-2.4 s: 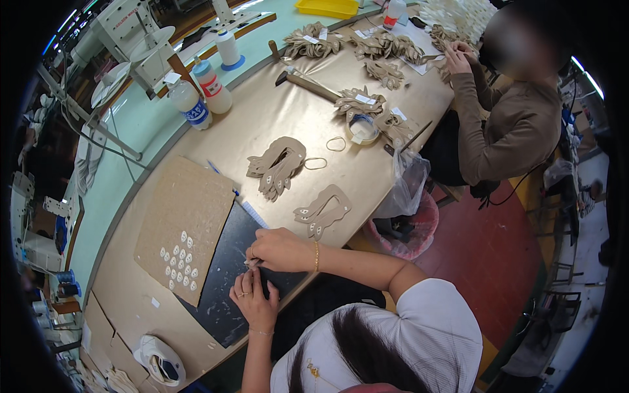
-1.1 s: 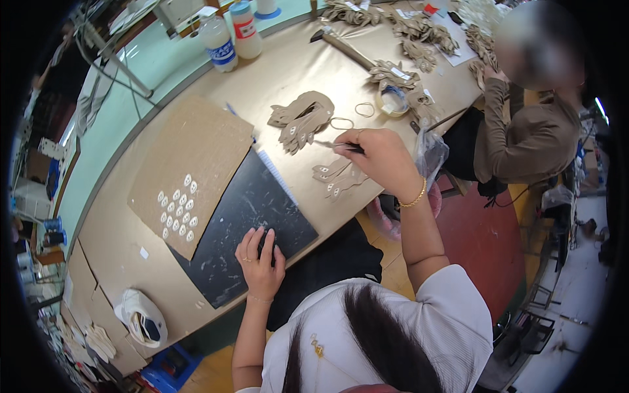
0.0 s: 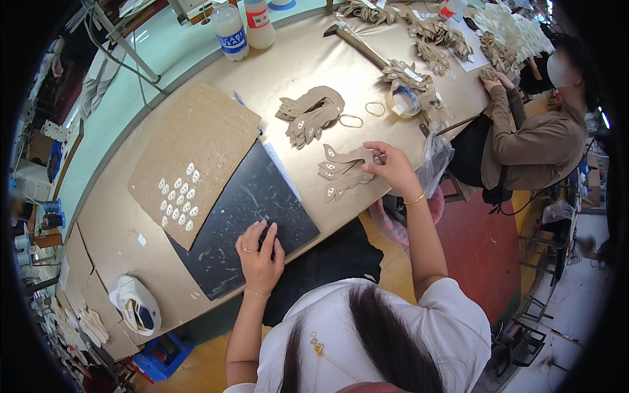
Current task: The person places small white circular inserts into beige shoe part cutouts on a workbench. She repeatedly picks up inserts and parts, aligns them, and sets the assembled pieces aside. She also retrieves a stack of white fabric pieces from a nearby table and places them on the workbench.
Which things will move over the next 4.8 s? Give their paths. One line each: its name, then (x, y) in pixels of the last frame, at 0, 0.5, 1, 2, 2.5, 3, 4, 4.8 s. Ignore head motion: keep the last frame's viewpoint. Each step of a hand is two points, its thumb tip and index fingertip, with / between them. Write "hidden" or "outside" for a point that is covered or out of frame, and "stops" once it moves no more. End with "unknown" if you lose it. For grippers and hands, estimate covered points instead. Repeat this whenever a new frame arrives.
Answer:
blue-green thread snips: (378, 157) (350, 152) (377, 153) hidden hidden hidden (207, 163) (212, 160)
beige U-shaped shoe part: (352, 156) (335, 159) (344, 162) (347, 167) stops
left hand: (275, 242)/(274, 225) (275, 241)/(274, 224) (275, 241)/(274, 225) (270, 241)/(271, 226) (272, 240)/(273, 226) (272, 235)/(264, 217) (267, 198)/(239, 187) (268, 197)/(237, 185)
right hand: (363, 164)/(364, 149) (337, 156)/(335, 139) (359, 154)/(362, 150) (369, 50)/(369, 27) (371, 42)/(377, 32) (261, 113)/(260, 112) (210, 156)/(213, 155) (219, 162)/(213, 159)

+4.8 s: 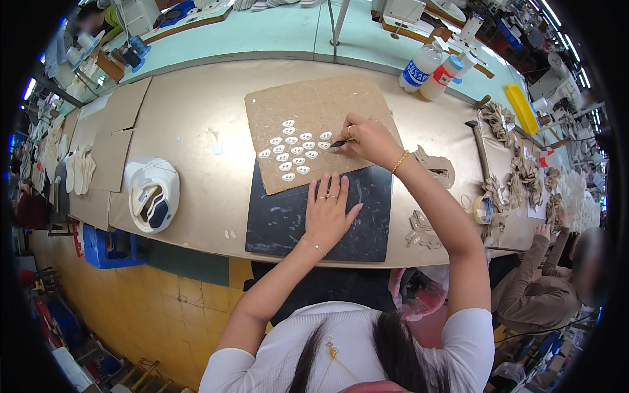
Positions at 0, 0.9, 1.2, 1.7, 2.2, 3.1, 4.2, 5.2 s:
blue-green thread snips: (340, 143) (342, 146) (329, 138) (343, 153) (357, 169) hidden (401, 204) (364, 203)
beige U-shaped shoe part: hidden hidden hidden hidden hidden hidden (379, 205) (359, 211)
small white oval insert: (323, 145) (323, 145) (323, 145) (323, 145) (352, 177) (347, 215) stops
left hand: (359, 206)/(344, 178) (358, 205)/(347, 180) (357, 205)/(346, 180) (356, 206)/(346, 180) (345, 202)/(337, 186) (333, 235)/(345, 217) (337, 233)/(341, 220) (342, 247)/(351, 234)
right hand: (345, 149)/(341, 142) (349, 149)/(342, 145) (338, 133)/(336, 135) (328, 137)/(331, 141) (365, 168)/(362, 170) (378, 194)/(375, 182) (386, 207)/(384, 203) (357, 212)/(357, 207)

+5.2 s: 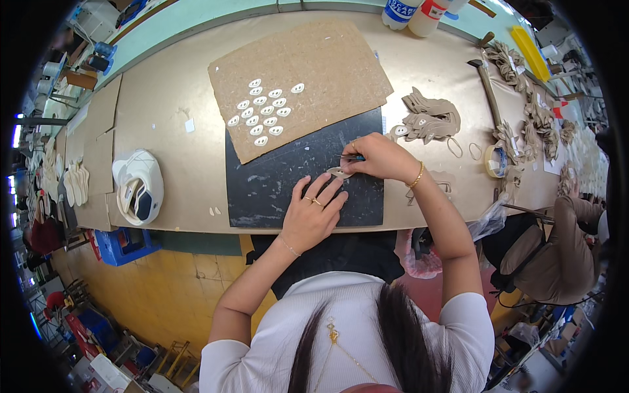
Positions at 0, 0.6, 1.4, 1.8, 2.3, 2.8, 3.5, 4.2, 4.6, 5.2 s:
blue-green thread snips: (354, 158) (358, 155) (357, 155) (365, 181) (353, 190) (354, 189) (400, 154) (377, 145) (373, 172) (357, 189)
beige U-shaped shoe part: (349, 168) (348, 168) (349, 167) (367, 146) (367, 144) (367, 144) (366, 146) (363, 151) (357, 166) (351, 174)
left hand: (335, 210)/(343, 195) (340, 209)/(349, 194) (341, 209)/(346, 197) (343, 208)/(347, 196) (335, 210)/(341, 195) (337, 205)/(340, 192) (337, 208)/(341, 190) (342, 201)/(352, 180) (342, 195)/(351, 178) (338, 189)/(344, 177)
right hand: (347, 170)/(347, 163) (350, 170)/(349, 157) (352, 166)/(348, 150) (365, 187)/(355, 170) (363, 190)/(349, 172) (366, 188)/(346, 168) (390, 152)/(385, 131) (374, 154)/(378, 140) (375, 178)/(378, 169) (366, 193)/(365, 176)

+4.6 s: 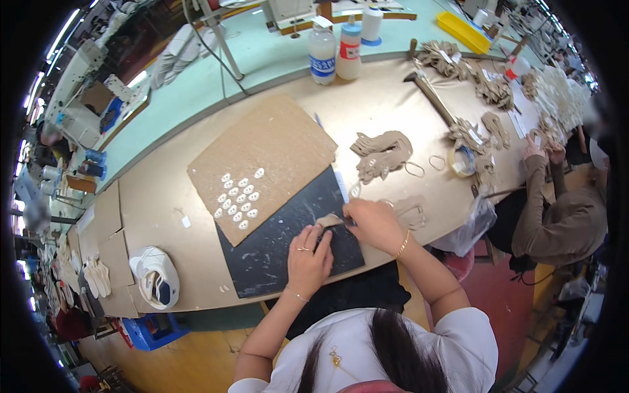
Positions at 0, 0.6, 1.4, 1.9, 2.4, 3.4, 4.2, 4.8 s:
blue-green thread snips: (347, 221) (340, 240) (334, 232) (336, 242) (343, 226) (338, 232) (334, 241) (366, 234)
beige U-shaped shoe part: (332, 220) (326, 229) (317, 223) (316, 234) (320, 228) (320, 229) (320, 243) (348, 228)
left hand: (327, 249)/(329, 232) (322, 245)/(323, 234) (316, 244)/(317, 232) (317, 252)/(319, 240) (321, 250)/(325, 235) (322, 252)/(324, 236) (326, 267)/(329, 250) (318, 270)/(318, 254)
right hand: (351, 225)/(350, 217) (345, 242)/(339, 227) (338, 233)/(334, 225) (336, 243)/(333, 235) (342, 230)/(340, 222) (340, 235)/(337, 227) (337, 245)/(333, 237) (368, 233)/(361, 222)

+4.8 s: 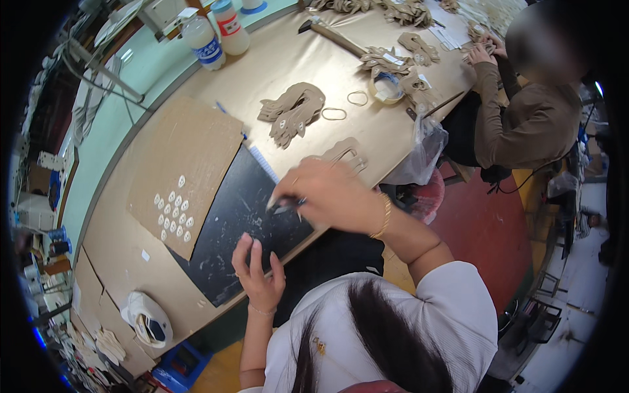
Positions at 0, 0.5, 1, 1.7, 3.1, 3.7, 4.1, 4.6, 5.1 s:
blue-green thread snips: (285, 204) (376, 119) (344, 142) (374, 132) stops
beige U-shaped shoe part: (274, 203) (354, 124) (319, 160) (338, 157) stops
clear plastic bag: (422, 151) (422, 151) (422, 151) (422, 151) (402, 161) (402, 156) (396, 166) (410, 171) (419, 163)
left hand: (270, 255)/(258, 240) (261, 245)/(247, 229) (260, 245)/(248, 228) (256, 246)/(245, 229) (251, 233)/(243, 214) (293, 229)/(293, 207) (385, 197)/(407, 174) (394, 206)/(394, 202) (398, 208)/(398, 205)
right hand: (295, 201)/(282, 192) (362, 122)/(364, 112) (331, 152)/(337, 144) (392, 119)/(400, 105) (404, 171)/(406, 169) (413, 169)/(413, 161) (390, 200)/(389, 200) unknown

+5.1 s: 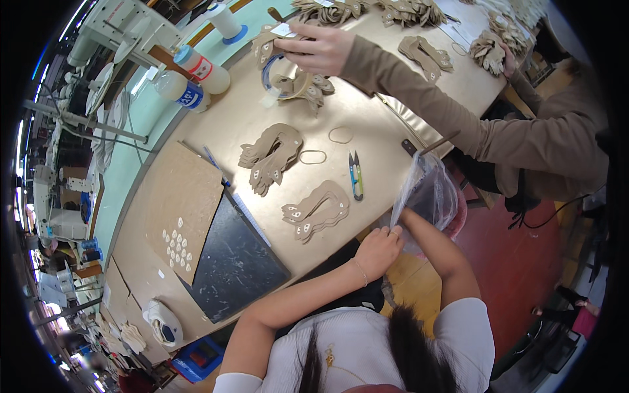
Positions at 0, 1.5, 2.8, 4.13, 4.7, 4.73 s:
left hand: (393, 249)/(394, 246) (394, 250)/(396, 245) (396, 251)/(400, 245) (398, 230)/(399, 223) (382, 241)/(395, 216) (383, 242)/(395, 216)

